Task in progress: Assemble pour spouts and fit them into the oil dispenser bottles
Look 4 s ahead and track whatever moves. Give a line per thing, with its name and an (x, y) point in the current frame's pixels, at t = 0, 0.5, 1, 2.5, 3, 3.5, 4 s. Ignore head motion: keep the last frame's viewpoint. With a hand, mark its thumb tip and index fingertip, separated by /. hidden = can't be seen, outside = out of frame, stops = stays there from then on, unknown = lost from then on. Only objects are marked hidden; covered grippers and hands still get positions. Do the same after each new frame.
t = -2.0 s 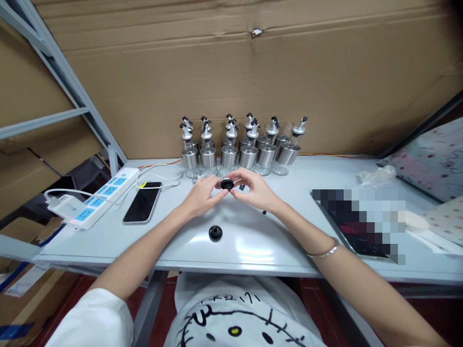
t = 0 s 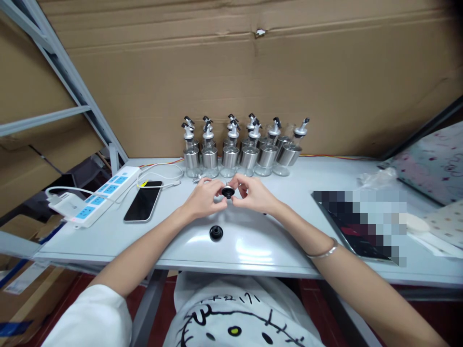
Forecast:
small black cap: (265, 214) (265, 214) (265, 214) hidden (254, 195) stops
left hand: (223, 200)/(222, 197) (223, 198)/(220, 197) (226, 194)/(225, 190) (227, 198)/(232, 193) stops
right hand: (233, 199)/(232, 192) (232, 198)/(233, 191) (235, 194)/(234, 184) (250, 188)/(250, 188) (257, 196)/(255, 195) (252, 182)/(248, 183) (248, 182)/(248, 184)

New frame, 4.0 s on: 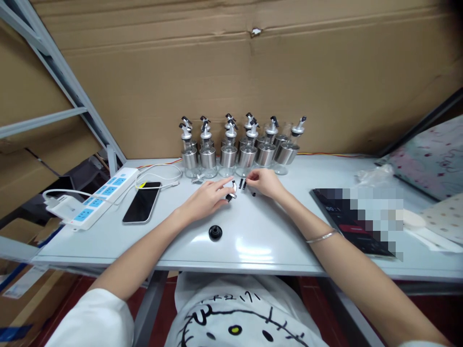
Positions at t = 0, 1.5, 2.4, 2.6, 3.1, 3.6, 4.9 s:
silver pour spout with black base: (231, 192) (232, 191) (228, 184) (229, 185) (230, 184) (231, 185) (242, 193)
black spout lever: (245, 184) (237, 179) (233, 175) (233, 175) (233, 174) (234, 174) (232, 183)
left hand: (225, 199)/(232, 194) (226, 197)/(233, 192) (222, 193)/(230, 188) (223, 194)/(231, 188) (223, 194)/(230, 188) (226, 195)/(233, 188) (227, 186)/(229, 182)
right hand: (247, 181)/(247, 183) (236, 180)/(234, 178) (234, 181)/(237, 181) (235, 180)/(238, 182) (234, 180)/(238, 184) (237, 176)/(235, 185) (234, 181)/(236, 195)

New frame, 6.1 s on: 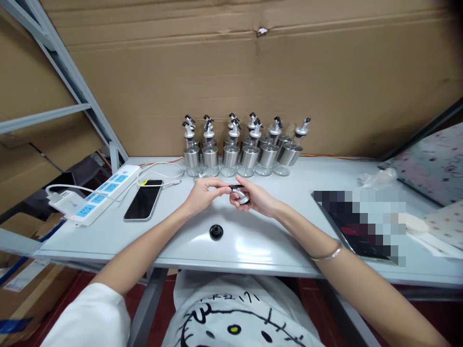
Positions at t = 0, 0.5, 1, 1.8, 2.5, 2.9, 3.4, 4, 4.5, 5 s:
left hand: (230, 190)/(231, 192) (229, 189)/(234, 191) (228, 188)/(233, 190) (226, 185)/(229, 185) (227, 183)/(230, 178) (225, 184)/(229, 180) (229, 187)/(233, 184) (230, 189)/(235, 186) (230, 192)/(233, 191) (231, 194)/(230, 194)
right hand: (232, 176)/(237, 197) (238, 192)/(235, 199) (238, 193)/(234, 197) (229, 188)/(232, 199) (234, 186)/(234, 193) (232, 185)/(234, 189) (238, 172)/(234, 182) (238, 187)/(236, 182) (239, 190)/(235, 184) (236, 189)/(234, 186)

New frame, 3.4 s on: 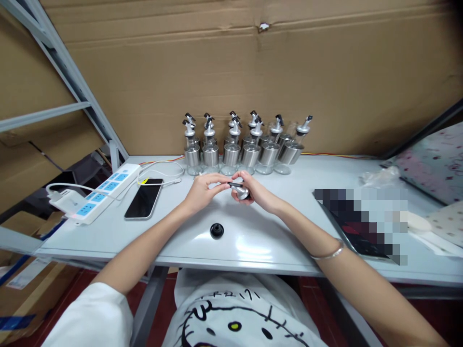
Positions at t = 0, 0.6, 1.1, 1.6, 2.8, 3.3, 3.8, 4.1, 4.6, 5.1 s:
left hand: (229, 186)/(234, 182) (230, 188)/(236, 184) (230, 190)/(234, 190) (232, 192)/(231, 193) (232, 193)/(231, 192) (232, 193)/(232, 193) (231, 189)/(234, 187) (231, 191)/(233, 190) (234, 193)/(231, 193) (231, 184)/(234, 186)
right hand: (239, 170)/(234, 180) (239, 186)/(236, 180) (239, 189)/(235, 183) (237, 188)/(234, 185) (237, 194)/(232, 190) (238, 194)/(233, 188) (235, 181)/(234, 184) (235, 182)/(235, 184) (233, 187)/(233, 187) (234, 184)/(233, 190)

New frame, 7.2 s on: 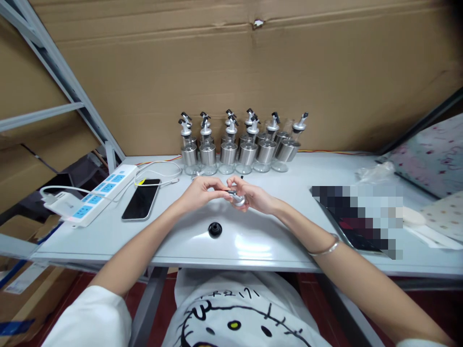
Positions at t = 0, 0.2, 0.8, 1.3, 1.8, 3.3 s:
silver pour spout with black base: (238, 198) (235, 194) (239, 186) stops
black spout lever: (231, 192) (230, 186) (228, 185) (226, 186) (228, 181) (230, 183)
left hand: (231, 195)/(229, 196) (226, 188)/(227, 187) (228, 188)/(229, 185) (228, 189)/(230, 187) (226, 181)/(225, 182) (227, 181)/(220, 188)
right hand: (239, 196)/(232, 186) (240, 194)/(235, 181) (233, 185)/(234, 181) stops

